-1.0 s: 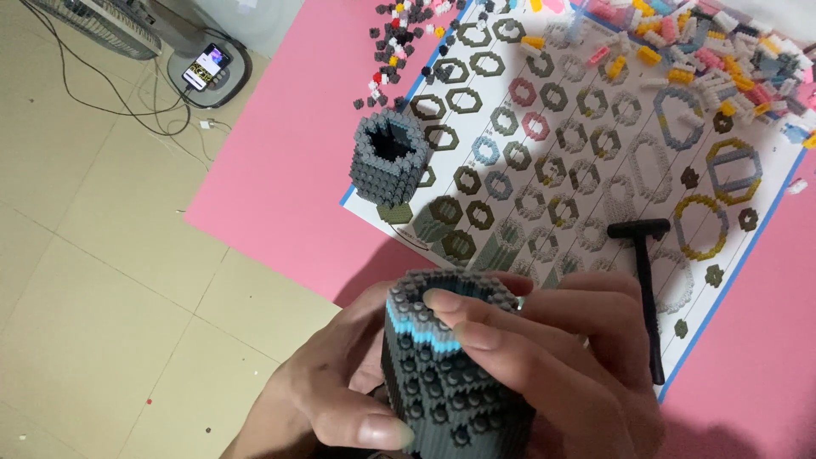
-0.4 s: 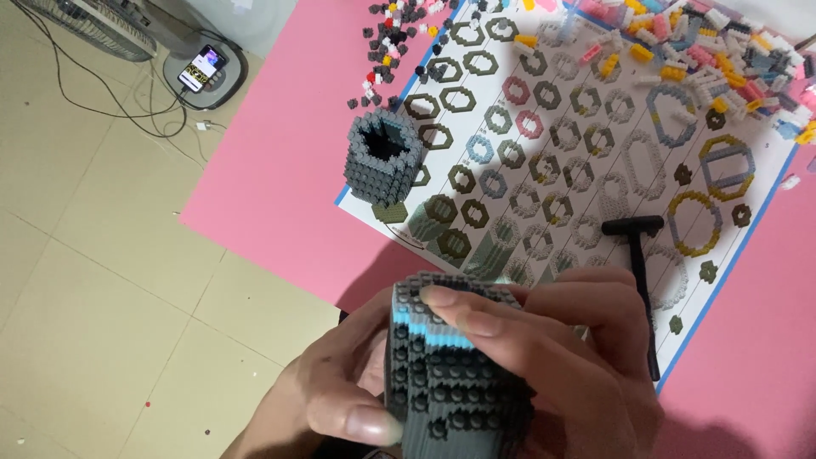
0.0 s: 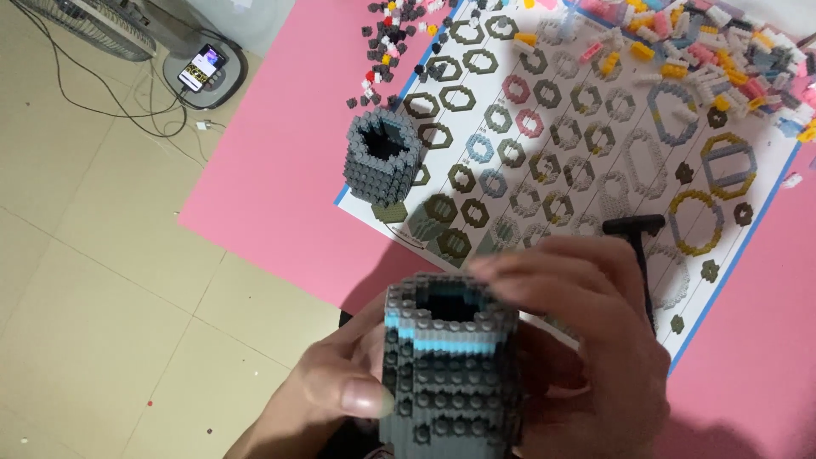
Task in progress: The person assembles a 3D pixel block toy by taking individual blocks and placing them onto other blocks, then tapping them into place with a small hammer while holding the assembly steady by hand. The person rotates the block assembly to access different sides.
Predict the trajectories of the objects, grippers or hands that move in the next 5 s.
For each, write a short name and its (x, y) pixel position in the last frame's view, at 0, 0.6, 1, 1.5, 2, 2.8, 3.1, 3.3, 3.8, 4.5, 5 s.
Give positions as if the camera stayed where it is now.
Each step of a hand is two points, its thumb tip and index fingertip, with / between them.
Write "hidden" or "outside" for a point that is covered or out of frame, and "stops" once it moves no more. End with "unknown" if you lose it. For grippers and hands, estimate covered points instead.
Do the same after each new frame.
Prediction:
gray block boot with blue stripe: (451, 367) (453, 323) (451, 315) (479, 267) (471, 260) (486, 286) (484, 284) (473, 282) (531, 294) (507, 295) (540, 216)
gray block boot with blue stripe: (383, 156) (383, 156) (383, 156) (383, 156) (383, 156) (383, 156) (383, 156) (383, 156) (383, 156) (425, 220) (417, 160)
left hand: (400, 351)/(487, 286) (408, 376)/(490, 255) (396, 350)/(492, 269) (448, 288)/(469, 203) (421, 251)/(456, 213) (475, 329)/(470, 237) (470, 331)/(469, 245) (470, 332)/(457, 245) (451, 235)/(352, 144) (411, 246)/(409, 151) (410, 213)/(396, 120)
right hand: (516, 320)/(491, 300) (455, 313)/(501, 262) (455, 298)/(482, 259) (469, 274)/(514, 222) (485, 273)/(526, 224) (493, 304)/(551, 247) (521, 301)/(533, 243) (493, 323)/(511, 243) (537, 335)/(565, 257) (527, 352)/(537, 225) (532, 282)/(549, 177)

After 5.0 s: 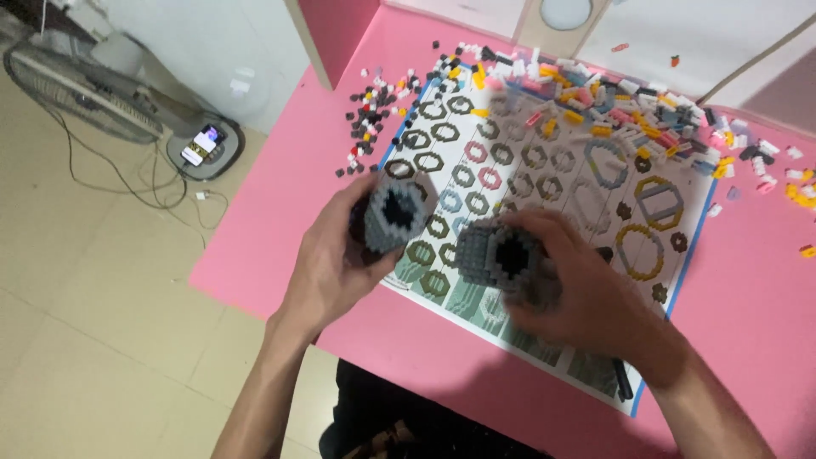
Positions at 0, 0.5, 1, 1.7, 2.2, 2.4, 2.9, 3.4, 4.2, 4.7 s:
gray block boot with blue stripe: (500, 255) (508, 266) (497, 240) (563, 222) (605, 187) (600, 173) hidden hidden hidden (627, 142)
gray block boot with blue stripe: (391, 217) (374, 224) (369, 212) (381, 214) (384, 234) (388, 238) (399, 201) (387, 197) (378, 199) (378, 199)
small black hammer: (621, 377) (621, 377) (621, 377) (659, 236) hidden hidden hidden hidden hidden (653, 178)
small pink block: (533, 120) (533, 120) (533, 120) (533, 120) (533, 120) (533, 120) (533, 120) hidden hidden (477, 230)
left hand: (391, 261)/(373, 186) (401, 251)/(327, 187) (391, 243)/(334, 183) (408, 240)/(368, 175) (411, 262)/(369, 196) (415, 259)/(370, 201) (427, 218)/(379, 176) (416, 208)/(368, 167) (417, 227)/(336, 172) (495, 237)/(496, 217)
right hand: (502, 313)/(502, 222) (471, 350)/(491, 243) (471, 308)/(506, 236) (546, 289)/(591, 206) (604, 243)/(645, 172) (583, 222)/(595, 177) (543, 147)/(527, 109) (551, 150)/(535, 127) (525, 152)/(537, 157) (510, 223)/(494, 216)

